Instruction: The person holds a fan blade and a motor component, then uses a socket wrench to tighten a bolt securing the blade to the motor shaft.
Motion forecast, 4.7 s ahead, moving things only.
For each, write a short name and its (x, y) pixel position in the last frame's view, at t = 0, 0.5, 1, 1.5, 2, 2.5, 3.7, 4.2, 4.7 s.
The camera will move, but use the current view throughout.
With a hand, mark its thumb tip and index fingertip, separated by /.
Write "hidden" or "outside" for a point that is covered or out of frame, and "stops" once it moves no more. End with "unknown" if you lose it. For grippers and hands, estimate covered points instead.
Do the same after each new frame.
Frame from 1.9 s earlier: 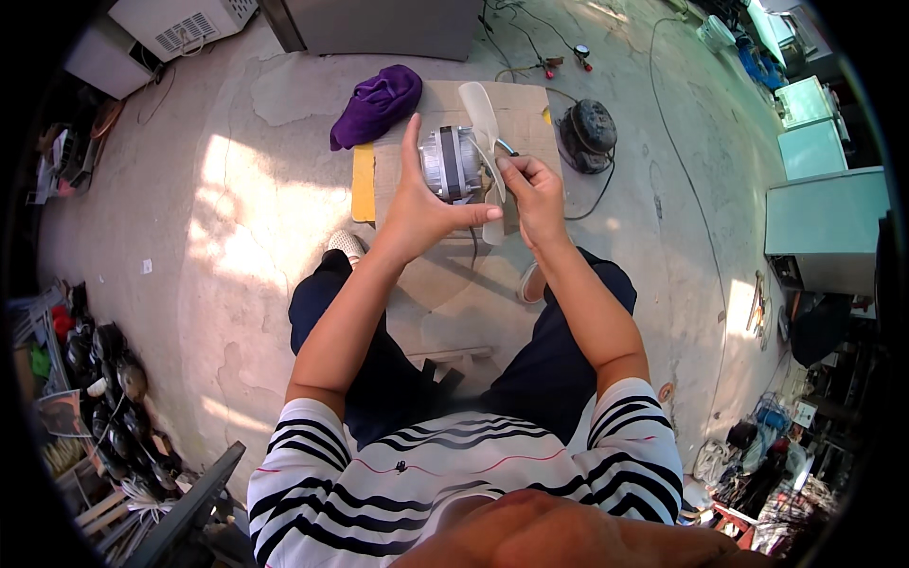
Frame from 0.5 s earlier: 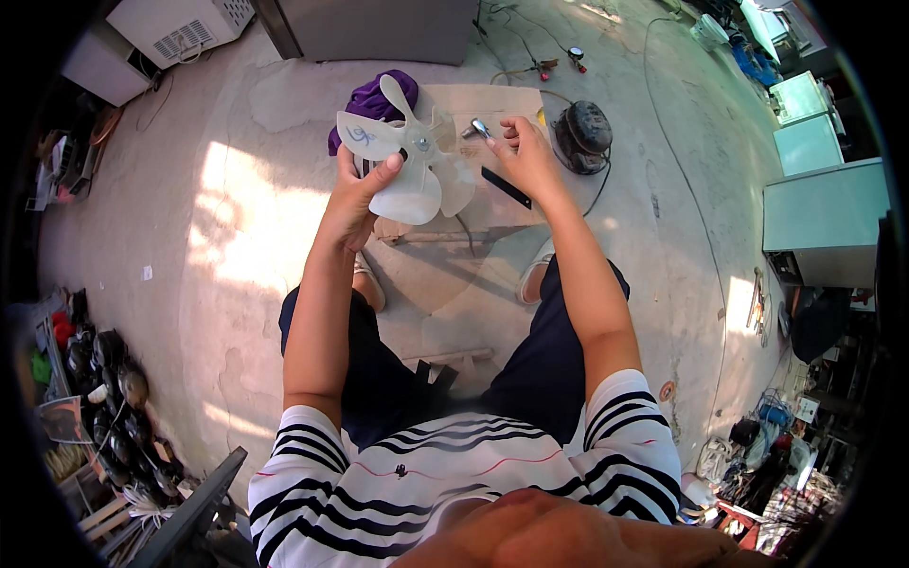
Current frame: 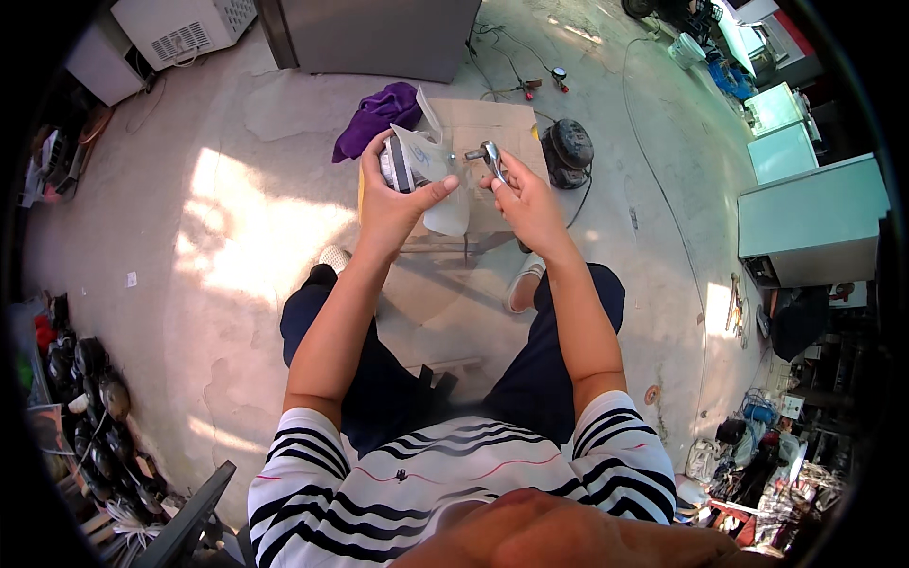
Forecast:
silver fan motor with white plastic blade: (413, 160) (429, 173) (435, 177) (430, 177) (432, 175) (451, 187) (444, 183) (436, 176) (432, 182)
ratchet socket wrench with dark grip: (498, 176) (509, 216) (511, 222) (499, 195) (507, 192) (529, 231) (518, 228) (515, 221) (514, 214)
left hand: (454, 181)/(392, 136) (470, 211)/(406, 141) (472, 219)/(413, 145) (470, 203)/(410, 143) (471, 201)/(417, 146) (485, 235)/(432, 154) (481, 222)/(424, 144) (478, 212)/(420, 139) (460, 201)/(422, 145)
right hand: (495, 181)/(488, 150) (495, 200)/(483, 192) (500, 200)/(493, 210) (498, 211)/(511, 160) (507, 204)/(509, 160) (514, 203)/(506, 218) (511, 195)/(496, 193) (508, 214)/(508, 164) (511, 218)/(506, 171)

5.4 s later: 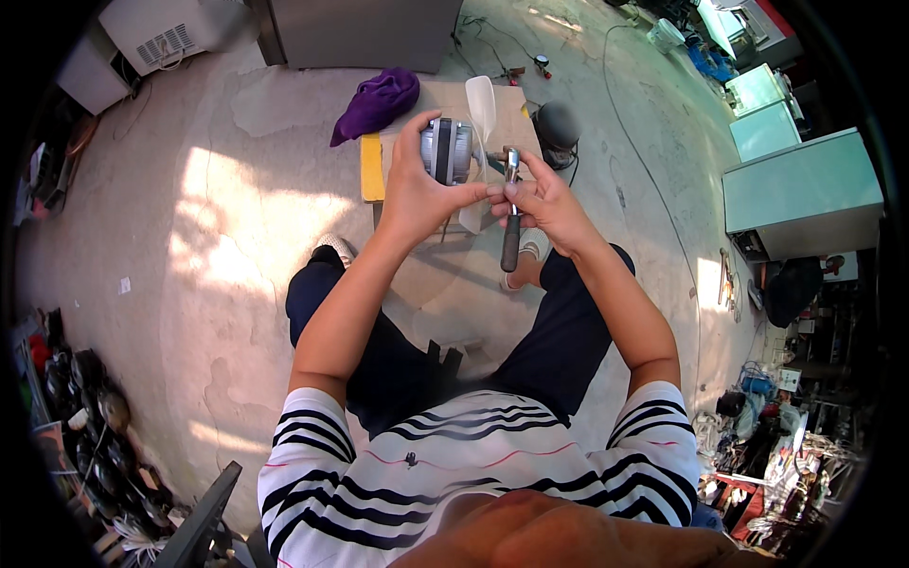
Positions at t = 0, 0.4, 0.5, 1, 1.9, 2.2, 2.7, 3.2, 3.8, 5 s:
ratchet socket wrench with dark grip: (511, 207) (508, 200) (509, 195) (514, 202) (523, 176) (521, 205) (517, 174) (537, 204) (518, 216) (528, 180)
left hand: (485, 188)/(432, 117) (488, 183)/(429, 117) (490, 183)/(431, 118) (488, 181)/(436, 121) (476, 164)/(437, 123) (488, 185)/(440, 116) (473, 169)/(439, 123) (459, 158)/(424, 116) (487, 195)/(441, 116) (480, 181)/(438, 117)
right hand: (505, 184)/(506, 154) (502, 190)/(506, 146) (503, 189)/(508, 144) (510, 183)/(506, 156) (521, 176)/(512, 144) (519, 168)/(502, 169) (532, 175)/(513, 151) (538, 181)/(531, 156) (517, 177)/(505, 175) (531, 183)/(522, 151)

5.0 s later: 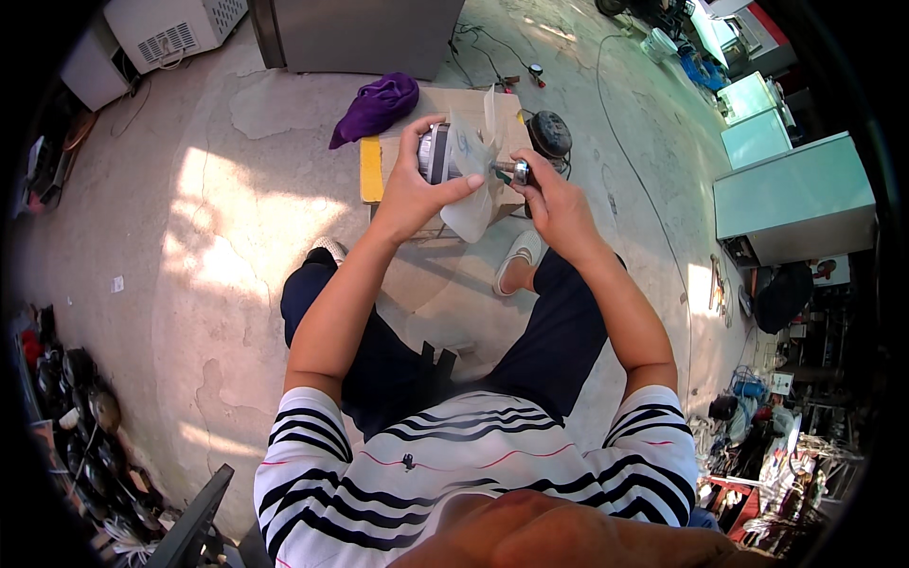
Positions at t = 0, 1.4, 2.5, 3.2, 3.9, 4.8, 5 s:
silver fan motor with white plastic blade: (449, 156) (428, 129) (449, 135) (489, 141) (464, 141) stops
ratchet socket wrench with dark grip: (524, 183) (487, 182) (487, 182) (487, 182) hidden hidden hidden
left hand: (480, 181)/(439, 120) (403, 119)/(441, 118) (425, 128)/(442, 119) (497, 158)/(451, 133) (482, 172)/(440, 122) stops
right hand: (527, 185)/(519, 155) (506, 147)/(509, 131) (504, 133)/(503, 127) (520, 139)/(531, 138) (529, 130)/(522, 130) (500, 145)/(496, 145) (499, 146)/(498, 146)

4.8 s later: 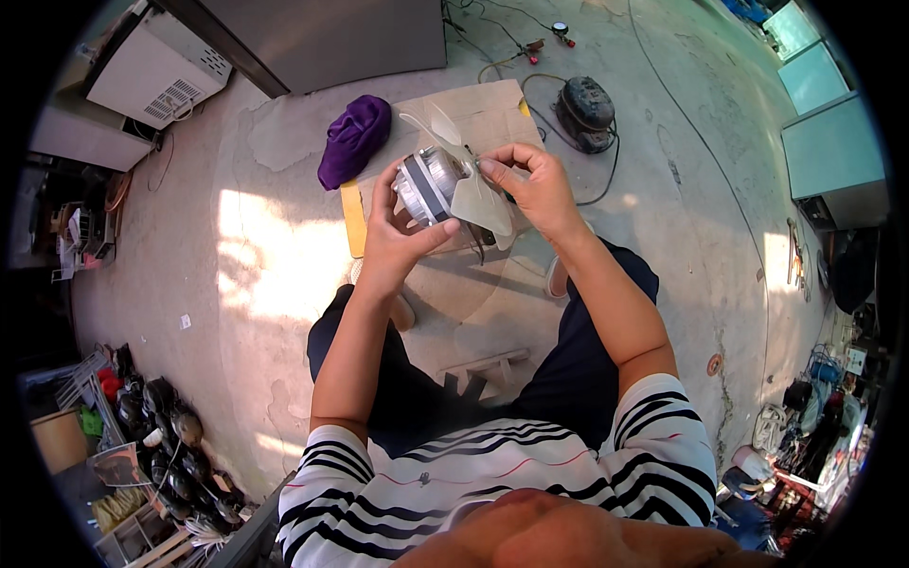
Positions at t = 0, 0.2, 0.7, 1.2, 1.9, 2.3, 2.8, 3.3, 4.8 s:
silver fan motor with white plastic blade: (435, 183) (434, 184) (435, 184) (437, 184) (379, 165) (376, 153) (431, 139) (471, 136) (437, 169)
ratchet socket wrench with dark grip: hidden hidden hidden hidden (478, 177) (518, 144) (479, 199) (535, 176) (566, 222)
left hand: (457, 225)/(409, 160) (456, 225)/(408, 161) (457, 226)/(408, 162) (446, 215)/(406, 166) (323, 174)/(400, 158) (330, 168)/(387, 152) (424, 159)/(402, 138) (472, 191)/(416, 120) (463, 194)/(418, 149)
right hand: (483, 167)/(481, 166) (482, 168)/(484, 166) (483, 168)/(487, 167) (490, 156)/(491, 155) (467, 183)/(481, 153) (504, 132)/(503, 126) (458, 193)/(466, 135) (480, 187)/(498, 134) (548, 205)/(532, 194)

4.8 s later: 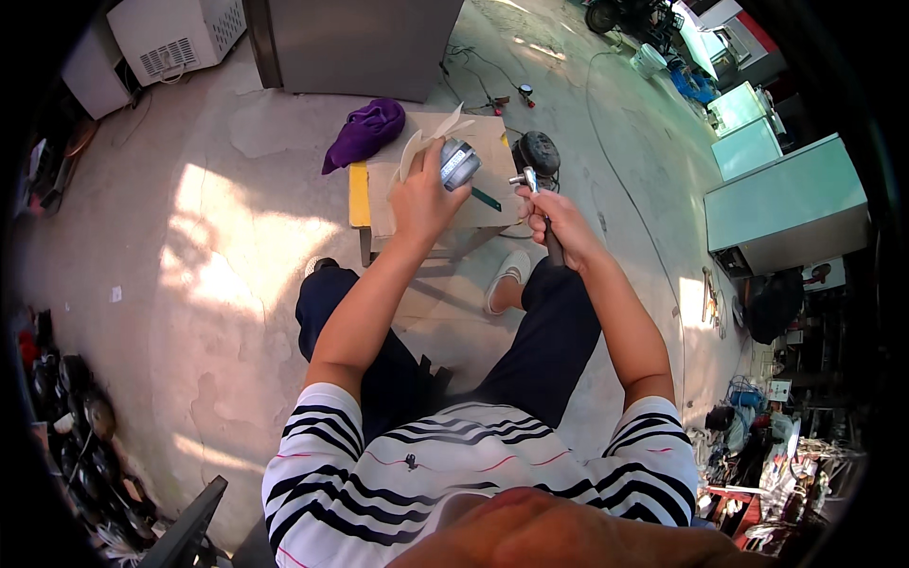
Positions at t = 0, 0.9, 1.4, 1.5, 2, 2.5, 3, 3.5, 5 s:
silver fan motor with white plastic blade: (450, 162) (463, 163) (469, 167) (468, 167) (465, 161) (463, 160) (470, 159) (487, 176) (449, 158)
ratchet socket wrench with dark grip: (543, 213) (507, 204) (500, 205) (499, 207) (488, 213) (485, 228) (494, 245) (507, 263) (478, 214)
left hand: (464, 186)/(441, 143) (470, 188)/(463, 144) (479, 194)/(466, 147) (479, 196)/(465, 147) (470, 184)/(463, 144) (466, 191)/(469, 149) (465, 200)/(479, 167) (477, 225)/(485, 205) (447, 160)/(449, 145)
right hand: (529, 202)/(514, 196) (501, 188)/(493, 193) (497, 186)/(489, 192) (495, 186)/(488, 192) (485, 197)/(478, 196) (484, 210)/(476, 199) (490, 218)/(489, 219) (507, 234)/(507, 242) (478, 188)/(471, 181)

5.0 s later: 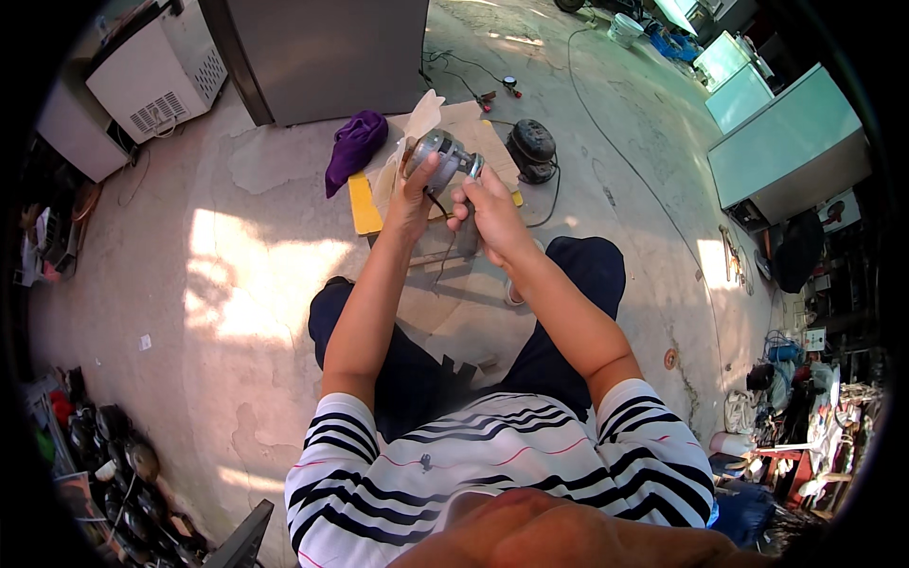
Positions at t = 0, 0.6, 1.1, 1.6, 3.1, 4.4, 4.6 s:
silver fan motor with white plastic blade: (435, 156) (431, 158) (430, 158) (435, 158) (413, 158) stops
ratchet socket wrench with dark grip: (470, 203) (470, 199) (470, 200) (487, 198) (450, 173) (442, 173) (442, 177)
left hand: (432, 158)/(434, 145) (432, 155)/(432, 148) (440, 157)/(437, 148) (449, 163)/(434, 148) (418, 149)/(419, 144) (395, 150)/(416, 148) (393, 151)/(415, 148)
right hand: (465, 178)/(458, 173) (467, 170)/(462, 152) (464, 172)/(468, 149) (481, 168)/(471, 165) (444, 176)/(462, 148) (425, 217)/(450, 167) (425, 221)/(444, 168)

